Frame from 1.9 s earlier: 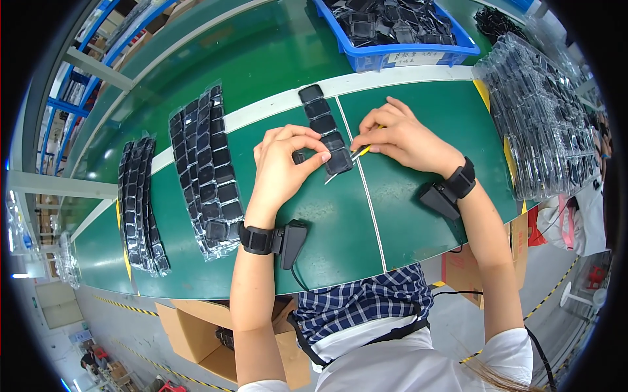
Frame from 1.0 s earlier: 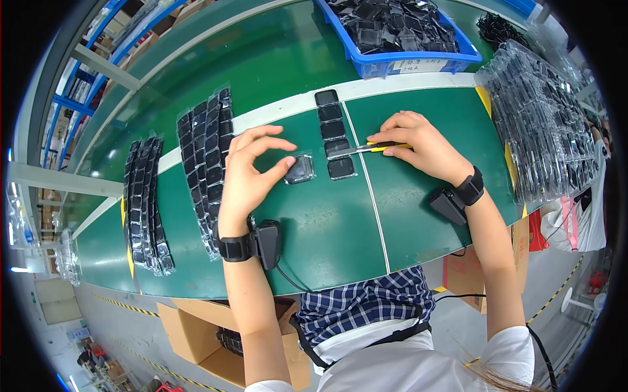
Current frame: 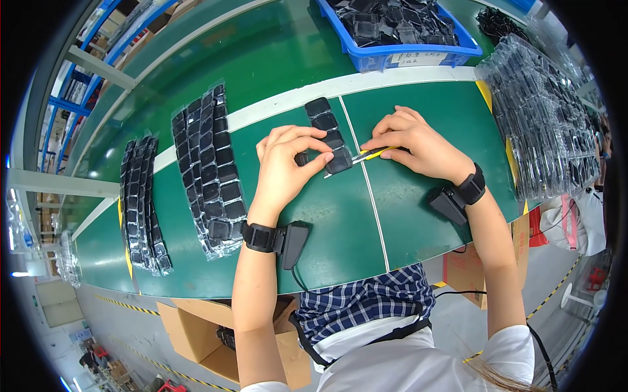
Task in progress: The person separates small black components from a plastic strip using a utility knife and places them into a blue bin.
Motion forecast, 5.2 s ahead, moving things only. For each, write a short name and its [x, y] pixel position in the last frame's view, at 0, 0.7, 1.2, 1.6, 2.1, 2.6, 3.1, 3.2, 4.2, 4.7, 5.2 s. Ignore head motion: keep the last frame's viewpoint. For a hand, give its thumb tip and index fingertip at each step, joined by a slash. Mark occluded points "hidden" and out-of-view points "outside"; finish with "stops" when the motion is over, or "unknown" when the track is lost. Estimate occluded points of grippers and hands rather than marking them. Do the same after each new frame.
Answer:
yellow utility knife: [369, 155] [367, 149] [379, 138] [364, 137] [367, 153] [367, 157] [365, 152] [373, 149] [364, 142] [367, 155] [363, 155]
short plastic strip of black components: [328, 134] [329, 134] [328, 134] [328, 134] [330, 143] [331, 147] [332, 149] [332, 149] [331, 148] [334, 155] [335, 158]
left hand: [326, 158]/[324, 152] [329, 157]/[326, 150] [285, 151]/[281, 145] [313, 170]/[308, 152] [325, 167]/[324, 157] [327, 162]/[323, 155] [327, 162]/[323, 154] [328, 163]/[323, 155] [322, 182]/[324, 159] [326, 165]/[324, 156] [325, 161]/[323, 155]
right hand: [385, 155]/[368, 151] [384, 146]/[367, 143] [398, 141]/[381, 131] [383, 139]/[366, 129] [382, 153]/[366, 148] [382, 158]/[365, 154] [381, 147]/[364, 146] [387, 145]/[371, 145] [380, 146]/[361, 136] [383, 154]/[365, 151] [377, 155]/[362, 152]

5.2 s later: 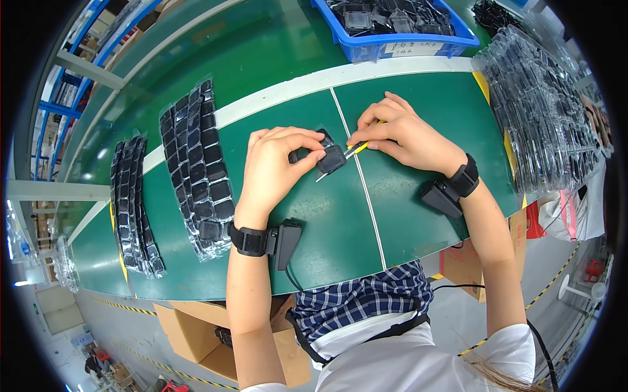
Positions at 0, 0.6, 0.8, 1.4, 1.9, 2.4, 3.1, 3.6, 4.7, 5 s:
yellow utility knife: [356, 149] [375, 149] [372, 139] [354, 139] [357, 147] [354, 148] [385, 140] stops
short plastic strip of black components: [327, 152] [325, 156] [324, 155] [324, 155] [330, 156] [329, 158] [329, 159] [289, 143] hidden hidden
stack of cut black components: [295, 157] [295, 157] [295, 157] [295, 157] [295, 157] [295, 157] [295, 157] [295, 157] [277, 156] [303, 115]
left hand: [317, 155]/[314, 149] [313, 157]/[311, 151] [285, 143]/[282, 138] [306, 175]/[301, 152] [316, 160]/[313, 152] [318, 156]/[312, 149] [319, 164]/[311, 148] [290, 165]/[277, 140] [286, 172]/[277, 141] [312, 130]/[297, 100]
right hand: [371, 148]/[355, 146] [387, 143]/[373, 144] [388, 139]/[373, 134] [371, 139]/[353, 132] [375, 148]/[357, 142] [368, 147]/[351, 144] [400, 134]/[383, 136] [401, 133]/[385, 134] [398, 133]/[382, 134] [395, 139]/[381, 137]

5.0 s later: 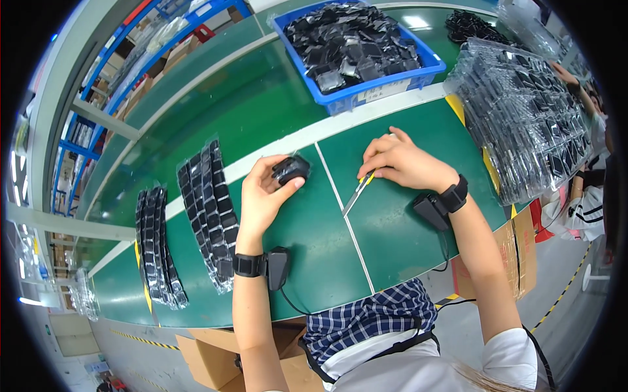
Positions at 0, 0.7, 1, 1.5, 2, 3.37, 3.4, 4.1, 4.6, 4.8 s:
yellow utility knife: [366, 180] [359, 188] [359, 187] [359, 188] [358, 190] [367, 179] [367, 179] [364, 175] [380, 135] [384, 130]
stack of cut black components: [291, 171] [321, 61] [327, 73] [330, 75] hidden hidden hidden hidden hidden hidden
long plastic strip of black components: hidden hidden hidden hidden hidden [217, 213] [217, 213] [216, 196] [327, 144] [330, 146]
long plastic strip of black components: hidden hidden hidden hidden hidden [229, 208] [229, 208] [237, 200] [226, 189] [226, 189]
left hand: [302, 181]/[288, 156] [329, 71]/[318, 58] [332, 89]/[323, 66] [346, 88]/[328, 50] [350, 63]/[334, 27] [239, 271]/[215, 248] [240, 271]/[217, 250] [225, 226]/[220, 222] [353, 208]/[352, 201] [349, 217]/[337, 181]
right hand: [377, 178]/[364, 178] [367, 187]/[357, 187] [367, 186]/[358, 186] [368, 188]/[357, 187] [366, 189]/[356, 189] [378, 176]/[365, 176] [379, 175]/[366, 175] [379, 170]/[366, 170] [393, 141]/[383, 132] [397, 136]/[388, 124]

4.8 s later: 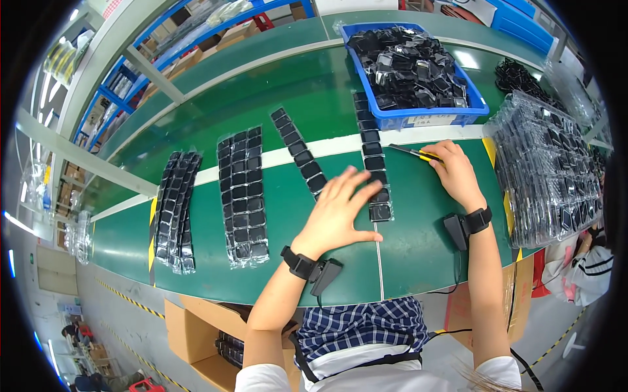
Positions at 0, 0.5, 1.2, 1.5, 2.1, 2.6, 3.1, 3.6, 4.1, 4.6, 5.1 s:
yellow utility knife: [422, 155] [411, 162] [400, 194] [403, 198] [399, 195] [407, 193] [411, 192] [423, 191] [408, 181] [398, 190] [399, 191]
left hand: [375, 225]/[372, 189] [336, 211]/[324, 177] [371, 228]/[375, 213] [375, 214]/[376, 207] [369, 199]/[368, 192] [370, 200]/[367, 192] [371, 200]/[368, 192] [370, 198]/[368, 193] [347, 200]/[347, 186] [366, 212]/[369, 202] [368, 188]/[365, 182]
right hand: [432, 163]/[426, 150] [424, 171]/[416, 158] [412, 199]/[402, 190] [412, 205]/[402, 197] [408, 199]/[397, 193] [417, 193]/[405, 190] [421, 194]/[408, 189] [432, 194]/[421, 188] [418, 187]/[406, 177] [410, 193]/[398, 186] [409, 195]/[396, 190]

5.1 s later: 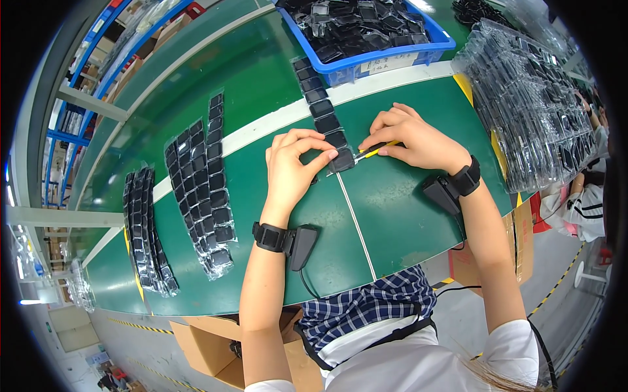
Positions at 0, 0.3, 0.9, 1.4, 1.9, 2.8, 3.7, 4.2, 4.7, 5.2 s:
yellow utility knife: [370, 151] [366, 149] [386, 143] [367, 136] [367, 148] [374, 144] [365, 134] [364, 133] [366, 133] [361, 142]
small pile of square black components: [309, 178] [309, 178] [309, 178] [309, 178] [309, 178] [309, 178] [307, 169] [309, 163] [307, 174] [310, 176]
left hand: [333, 156]/[328, 149] [332, 155]/[328, 149] [314, 160]/[310, 155] [327, 179]/[325, 152] [329, 161]/[328, 155] [333, 155]/[328, 149] [313, 174]/[309, 162] [319, 173]/[306, 143] [322, 180]/[295, 161] [335, 166]/[333, 155]
right hand: [383, 154]/[365, 151] [379, 149]/[363, 147] [399, 139]/[383, 138] [382, 139]/[367, 129] [380, 148]/[364, 145] [389, 142]/[371, 142] [380, 136]/[364, 127] [380, 136]/[363, 127] [381, 135]/[365, 126] [377, 141]/[360, 136]

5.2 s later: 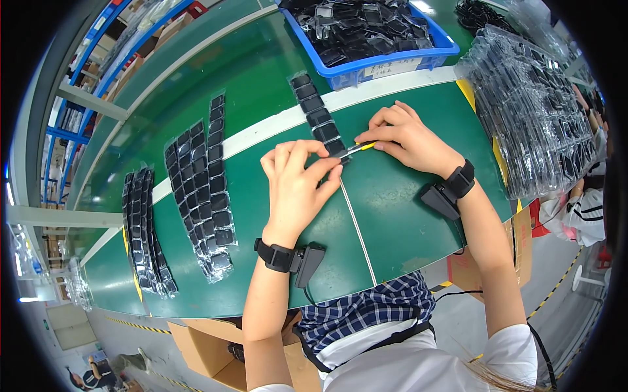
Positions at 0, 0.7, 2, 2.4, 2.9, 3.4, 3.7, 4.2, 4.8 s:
yellow utility knife: [362, 147] [361, 149] [380, 143] [375, 133] [367, 134] [364, 149] [365, 154] [359, 153] [380, 146]
long plastic strip of black components: [318, 118] [318, 120] [318, 122] [319, 122] [319, 122] [320, 132] stops
left hand: [336, 172]/[334, 160] [327, 153]/[323, 149] [328, 152]/[324, 149] [304, 166]/[301, 162] [313, 168]/[308, 153] [331, 164]/[329, 157] [328, 159]/[325, 155] [328, 159]/[323, 156] [306, 151]/[303, 147]
right hand: [378, 146]/[361, 141] [375, 150]/[358, 147] [392, 139]/[376, 142] [389, 134]/[372, 130] [382, 136]/[364, 128] [376, 150]/[360, 146] [377, 156]/[361, 154] [370, 151]/[354, 149] [391, 143]/[375, 145]

